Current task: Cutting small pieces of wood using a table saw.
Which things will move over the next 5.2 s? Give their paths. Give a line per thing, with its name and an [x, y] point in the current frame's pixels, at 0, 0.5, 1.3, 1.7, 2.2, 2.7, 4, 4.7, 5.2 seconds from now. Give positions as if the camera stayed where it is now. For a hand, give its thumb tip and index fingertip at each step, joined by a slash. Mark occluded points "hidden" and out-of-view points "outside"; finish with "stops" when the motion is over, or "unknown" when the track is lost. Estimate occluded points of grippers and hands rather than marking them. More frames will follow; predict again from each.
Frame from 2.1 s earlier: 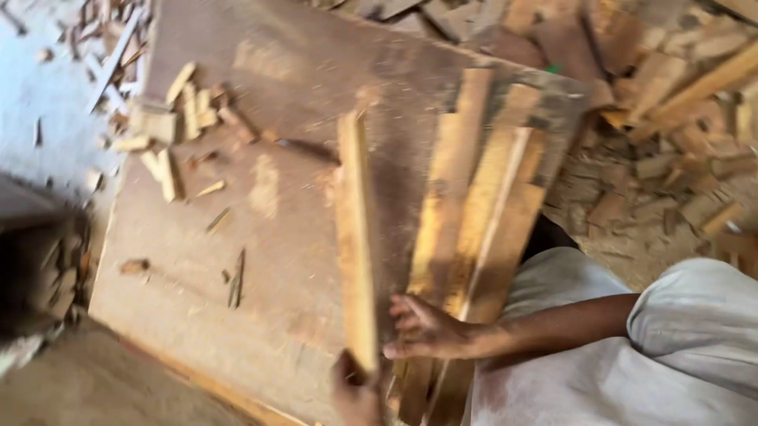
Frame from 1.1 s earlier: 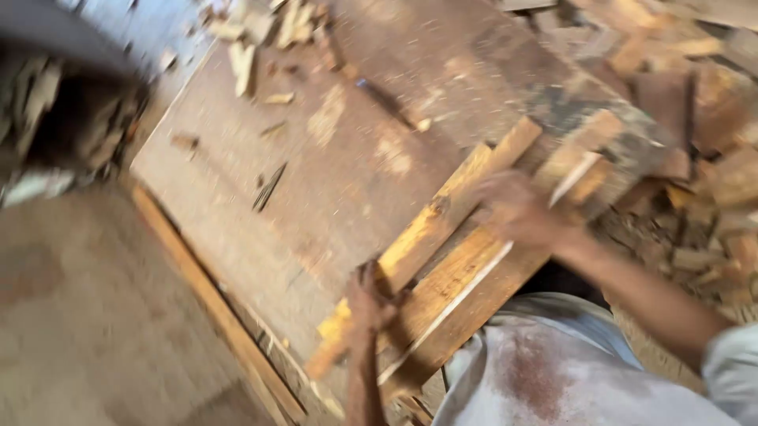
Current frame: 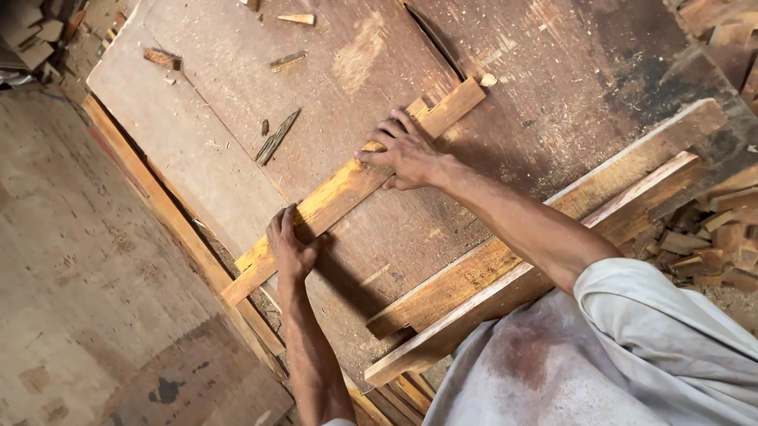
bunch of yellow-orange wooden slats: [349, 189] [337, 185] [570, 142] outside hidden hidden hidden hidden hidden
bunch of brown wooden slats: [527, 279] [527, 279] [527, 279] [559, 241] [443, 230] [383, 197] [389, 189] outside hidden
bunch of light yellow wooden slats: [539, 222] [539, 222] [539, 222] [539, 222] [539, 222] [539, 222] [539, 222] [539, 222] [560, 207]
left hand: [325, 238]/[296, 205] [321, 233]/[286, 203] [491, 282]/[465, 233] [537, 259]/[508, 210] [432, 251]/[412, 200] [386, 223]/[361, 182] [374, 230]/[357, 184] [477, 238]/[458, 212] [486, 254]/[459, 214]
right hand: [386, 192]/[357, 160] [376, 186]/[345, 153] [507, 216]/[508, 210] outside [474, 228]/[453, 180] [405, 208]/[390, 174] [408, 191]/[376, 159] [727, 172]/[731, 155] [569, 223]/[568, 172]

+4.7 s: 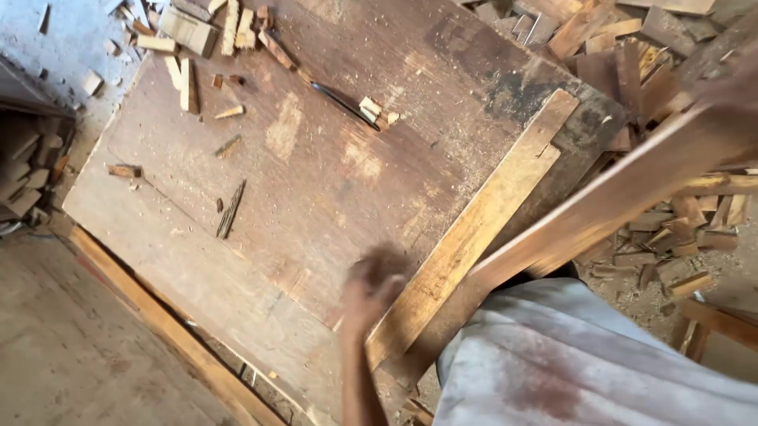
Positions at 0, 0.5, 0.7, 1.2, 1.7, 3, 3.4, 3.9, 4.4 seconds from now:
bunch of light yellow wooden slats: [474, 231] [440, 235] [379, 257] [345, 255] [337, 252] [335, 250] [336, 251] [337, 253] [325, 252]
left hand: [405, 278]/[386, 257] [428, 290]/[393, 259] [372, 311]/[329, 283] [334, 312]/[297, 287] [326, 308]/[290, 284] [320, 310]/[286, 286] [323, 312]/[284, 289] [322, 311]/[286, 286] [314, 313]/[278, 293]
right hand: [587, 168]/[584, 154] [485, 242]/[468, 199] [406, 265]/[376, 226] [375, 264]/[341, 230] [368, 258]/[333, 226] [366, 262]/[332, 228] [365, 264]/[333, 228] [365, 264]/[334, 230] [351, 256]/[318, 225]

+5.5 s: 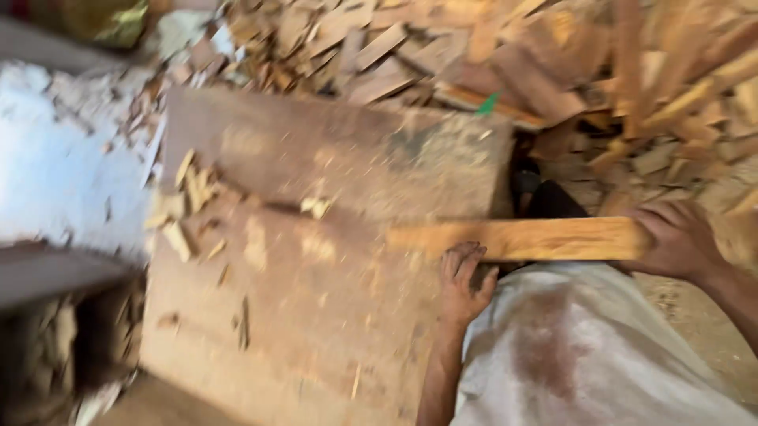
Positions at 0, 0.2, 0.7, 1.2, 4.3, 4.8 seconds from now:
bunch of light yellow wooden slats: [527, 239] [651, 155] outside hidden hidden hidden
curved wooden piece with a knot: hidden hidden hidden hidden [705, 344] [728, 351]
left hand: [494, 269]/[483, 249] [551, 193]/[544, 170] [636, 30]/[626, 30] outside/[651, 1] outside outside/[756, 331]
right hand: [618, 270]/[627, 220] [700, 249]/[746, 221] [715, 100]/[739, 100] [615, 86]/[615, 73] unknown

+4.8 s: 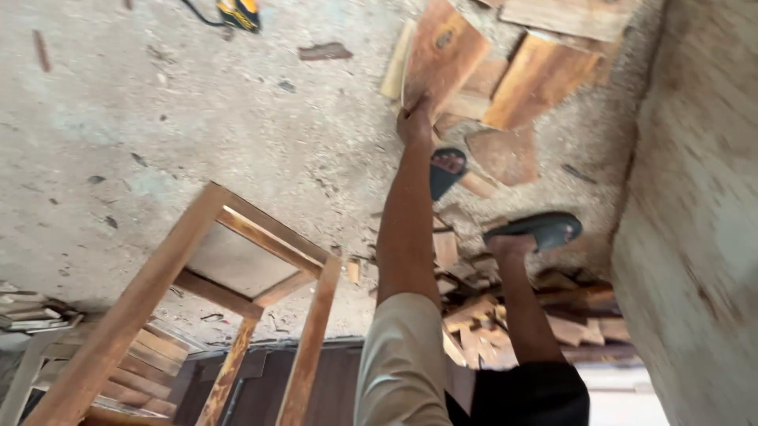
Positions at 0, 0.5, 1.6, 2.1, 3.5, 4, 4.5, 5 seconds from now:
curved wooden piece with a knot: [442, 57] [454, 143] [713, 228] [713, 196] [729, 183] [709, 178] [705, 171] [705, 171]
left hand: [435, 89]/[428, 90] [432, 196]/[437, 193] outside outside outside outside outside outside

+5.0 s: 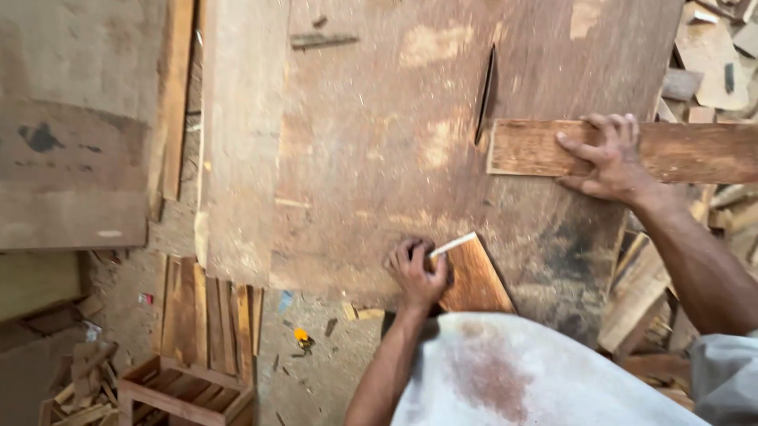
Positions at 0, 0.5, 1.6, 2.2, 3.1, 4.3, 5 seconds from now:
wide reddish-brown plank: [634, 150] [622, 170] [638, 127] [611, 175] [592, 232] [512, 261] [469, 257]
curved wooden piece with a knot: [470, 278] [470, 278] [470, 278] [470, 278] [456, 297] [432, 237] [438, 231]
left hand: [442, 256]/[431, 246] [440, 261]/[430, 250] [438, 261]/[429, 251] [438, 267]/[428, 257] [419, 291]/[409, 286] [400, 235]/[393, 237] [399, 242]/[389, 233]
right hand: [563, 187]/[560, 142] [545, 199]/[548, 156] [551, 149]/[570, 101] [540, 201]/[547, 155] [516, 250]/[518, 208] [468, 278]/[466, 216] [453, 284]/[463, 216]

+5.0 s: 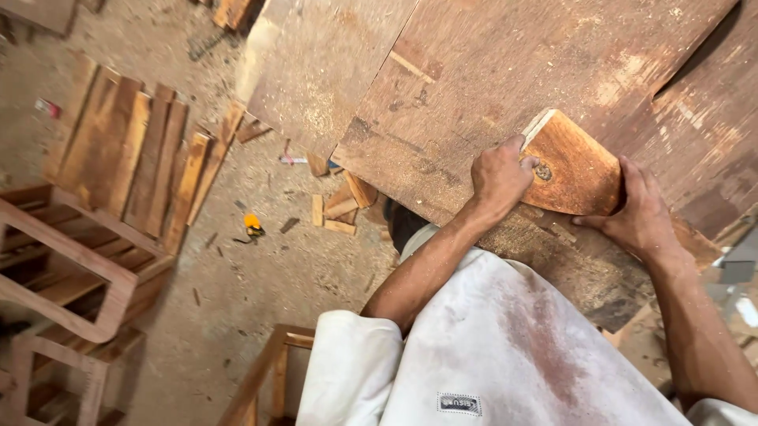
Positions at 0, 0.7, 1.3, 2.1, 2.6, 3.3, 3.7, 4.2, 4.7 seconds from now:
wide reddish-brown plank: [622, 199] [626, 198] [667, 154] [680, 131] [691, 121] [697, 124] [710, 120] [710, 117] [711, 105]
curved wooden piece with a knot: [568, 166] [562, 164] [585, 117] [601, 94] [616, 81] [558, 236] [556, 244] stops
left hand: [537, 161]/[522, 147] [545, 143]/[520, 131] [571, 93]/[551, 82] [592, 64]/[567, 44] [604, 55]/[577, 29] [561, 206]/[587, 173] [611, 120]/[647, 34] [612, 106]/[657, 28] [605, 107]/[651, 21]
right hand: [575, 223]/[625, 155] [588, 231]/[642, 169] [639, 201]/[683, 150] [653, 182]/[694, 131] [663, 172]/[707, 123] [680, 169]/[722, 116] [679, 170]/[720, 117] [676, 166]/[719, 112] [680, 158]/[725, 105]

